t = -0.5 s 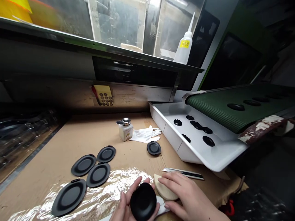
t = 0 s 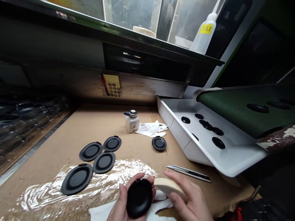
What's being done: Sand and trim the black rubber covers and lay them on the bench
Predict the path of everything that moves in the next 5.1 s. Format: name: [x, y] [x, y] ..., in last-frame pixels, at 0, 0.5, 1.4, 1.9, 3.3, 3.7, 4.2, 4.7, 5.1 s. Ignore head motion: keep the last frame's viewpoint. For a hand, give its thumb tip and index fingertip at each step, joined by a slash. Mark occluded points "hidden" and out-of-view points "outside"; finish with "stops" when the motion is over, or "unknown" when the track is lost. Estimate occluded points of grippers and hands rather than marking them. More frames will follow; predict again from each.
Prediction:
black oval rubber cover: hidden [141, 194] [142, 195] [142, 194] [142, 193] [143, 196] [138, 206] [147, 201] [144, 194]
cream half-round sanding pad: [169, 186] [151, 183] [153, 206] [142, 211] [138, 205] [153, 184] [152, 186] [152, 188] [167, 167]
right hand: [172, 195]/[165, 176] [156, 196]/[149, 186] [161, 210]/[155, 202] [150, 217]/[144, 213] [148, 212]/[140, 203] [157, 195]/[150, 187] [139, 184]/[134, 174] [159, 191]/[153, 190] [174, 170]/[166, 166]

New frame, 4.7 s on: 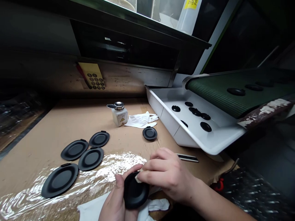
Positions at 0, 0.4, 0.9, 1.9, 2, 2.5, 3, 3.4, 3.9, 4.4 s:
black oval rubber cover: [136, 190] [133, 184] [129, 184] [126, 184] [127, 183] [124, 186] [126, 185] [125, 185] [125, 186] [128, 183]
cream half-round sanding pad: [139, 178] [156, 155] [164, 172] stops
silver and black utility knife: [184, 158] [184, 158] [170, 155] [144, 164] [142, 169] [124, 185] [124, 183] [124, 184] [124, 187] [163, 157]
left hand: [121, 170]/[139, 165] [116, 170]/[131, 162] [120, 174]/[130, 161] [121, 177]/[122, 165] [120, 178]/[124, 163] [118, 183]/[119, 168] [118, 181]/[121, 167] [119, 180]/[123, 166] [120, 178]/[123, 166] [117, 177]/[126, 164]
right hand: [146, 179]/[141, 179] [163, 157]/[155, 155] [169, 152]/[164, 150] [152, 166]/[145, 162] [149, 173]/[142, 167] [133, 186]/[127, 180] [134, 184]/[128, 179] [134, 185]/[128, 180] [135, 187]/[127, 182] [161, 157]/[158, 155]

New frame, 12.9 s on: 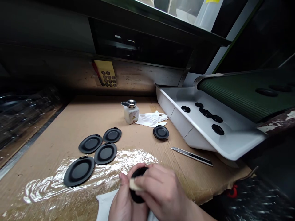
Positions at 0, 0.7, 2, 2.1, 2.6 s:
black oval rubber cover: [138, 184] [143, 181] [147, 188] [147, 188] [145, 185]
cream half-round sanding pad: [135, 185] [142, 194] [152, 175] [151, 175] [166, 155]
left hand: [126, 170]/[141, 164] [129, 167]/[145, 165] [133, 167]/[148, 161] [132, 167]/[149, 162] [129, 168]/[146, 162]
right hand: [142, 187]/[135, 186] [150, 197]/[144, 190] [160, 175]/[154, 176] [158, 176]/[153, 176] [169, 157]/[164, 154]

